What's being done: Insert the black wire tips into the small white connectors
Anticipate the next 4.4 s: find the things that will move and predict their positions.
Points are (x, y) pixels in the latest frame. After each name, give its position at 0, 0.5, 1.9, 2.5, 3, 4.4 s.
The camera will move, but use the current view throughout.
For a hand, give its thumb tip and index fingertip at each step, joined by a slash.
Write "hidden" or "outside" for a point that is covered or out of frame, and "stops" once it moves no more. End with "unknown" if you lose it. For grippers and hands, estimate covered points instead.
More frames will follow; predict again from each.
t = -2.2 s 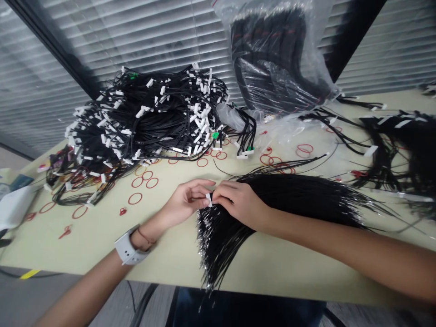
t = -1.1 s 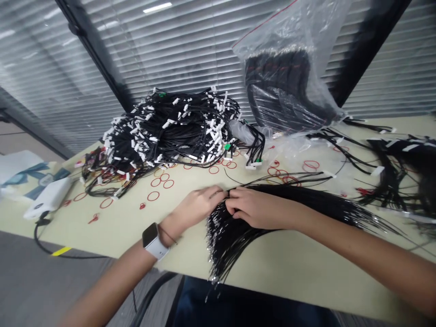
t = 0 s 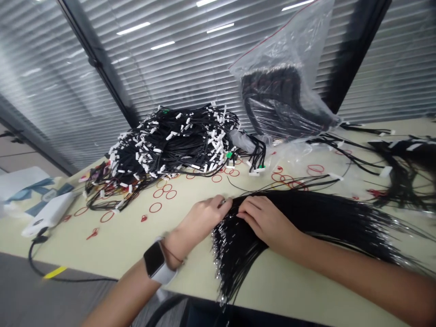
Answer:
right hand: (240, 212)/(241, 218) (242, 209)/(242, 213) (243, 205)/(241, 207) (246, 203)/(243, 208) stops

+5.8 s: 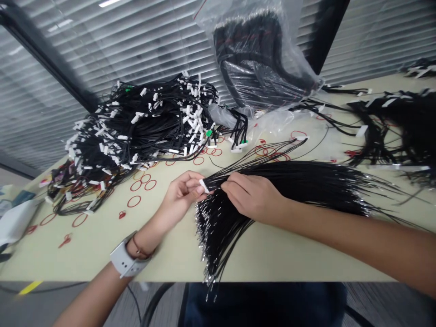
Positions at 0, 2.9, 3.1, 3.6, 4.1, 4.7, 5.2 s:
black wire harness with white connectors: (245, 162) (257, 158) (254, 160) (220, 183) (218, 174) (230, 146) (272, 40)
left hand: (207, 187)/(204, 182) (200, 178)/(189, 177) (186, 187)/(179, 185) (198, 183)/(201, 183) (197, 186)/(201, 186) (161, 137)/(167, 157) outside
right hand: (229, 189)/(226, 192) (163, 225)/(139, 202) (150, 267)/(119, 217) (226, 182)/(225, 180) (220, 182)/(217, 169) (285, 152)/(281, 146) (285, 152)/(303, 125)

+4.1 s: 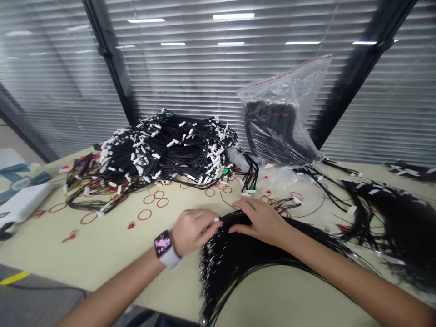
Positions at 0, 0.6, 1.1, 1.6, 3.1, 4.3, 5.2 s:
black wire harness with white connectors: (235, 214) (249, 193) (296, 140) (313, 90) hidden hidden hidden
black wire harness with white connectors: hidden hidden hidden hidden hidden (175, 80) (264, 177)
left hand: (218, 222)/(219, 221) (206, 177)/(202, 190) (270, 76)/(271, 95) (264, 32)/(272, 49) (251, 258)/(256, 225) (223, 214)/(224, 205) (215, 197)/(214, 189)
right hand: (233, 221)/(234, 208) (291, 210)/(288, 203) (291, 210)/(308, 192) (367, 187)/(430, 167) (244, 178)/(240, 173) (176, 65)/(170, 70) (220, 193)/(217, 201)

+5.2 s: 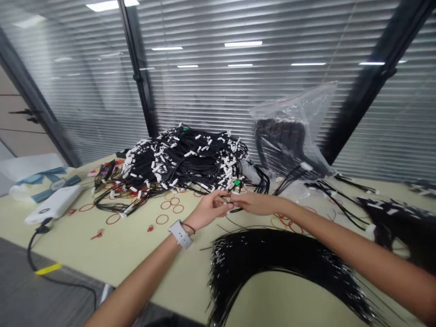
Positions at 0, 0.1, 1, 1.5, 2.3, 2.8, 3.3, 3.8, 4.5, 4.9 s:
black wire harness with white connectors: (279, 188) (236, 215) (250, 204) (249, 203) (245, 204) (245, 205) (249, 206) (248, 208) (250, 205) (252, 206)
left hand: (232, 204)/(230, 197) (230, 211)/(229, 205) (220, 218)/(229, 214) (221, 216)/(222, 215) (219, 214)/(221, 214) (219, 214)/(221, 213) (222, 219)/(224, 219) (224, 224)/(227, 223) (229, 225)/(228, 223) (230, 225)/(230, 224)
right hand: (236, 201)/(233, 209) (232, 207)/(225, 211) (240, 240)/(238, 245) (233, 213)/(235, 220) (235, 215)/(234, 219) (234, 218)/(232, 222) (233, 218)/(233, 222) (235, 222)/(235, 227) stops

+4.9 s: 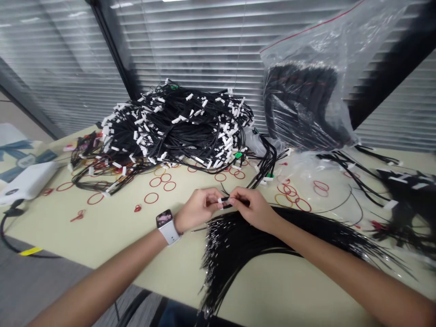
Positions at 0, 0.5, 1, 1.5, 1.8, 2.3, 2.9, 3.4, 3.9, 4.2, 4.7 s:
left hand: (226, 205)/(226, 204) (226, 206)/(226, 205) (224, 200)/(223, 197) (223, 200)/(222, 195) (224, 203)/(224, 199) (224, 205)/(225, 202) (225, 211)/(226, 209) (220, 198)/(220, 194) (222, 204)/(223, 201) (224, 207)/(225, 205) (224, 201)/(225, 197)
right hand: (231, 199)/(234, 205) (232, 201)/(234, 208) (230, 198)/(234, 204) (236, 196)/(231, 200) (232, 197)/(229, 203) (233, 201)/(230, 207) (230, 204)/(227, 212) (234, 198)/(228, 201) (231, 202)/(228, 205) (230, 204)/(227, 208) (240, 199)/(223, 195)

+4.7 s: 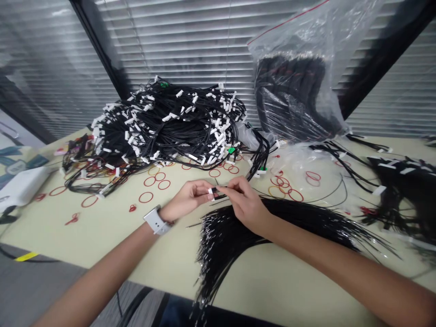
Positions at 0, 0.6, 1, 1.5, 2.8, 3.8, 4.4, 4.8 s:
black wire harness with white connectors: (250, 174) (249, 177) (249, 179) (246, 180) stops
left hand: (217, 197)/(218, 192) (217, 200)/(220, 195) (219, 203)/(222, 199) (215, 196)/(217, 191) (216, 197)/(217, 192) (219, 202)/(221, 197) (220, 209)/(221, 205) (219, 208)/(220, 204)
right hand: (231, 193)/(215, 190) (225, 195)/(218, 192) (224, 199)/(218, 201) (233, 216)/(233, 222) (231, 195)/(232, 200) (229, 199)/(230, 205) (229, 202)/(230, 209) (228, 203)/(231, 211)

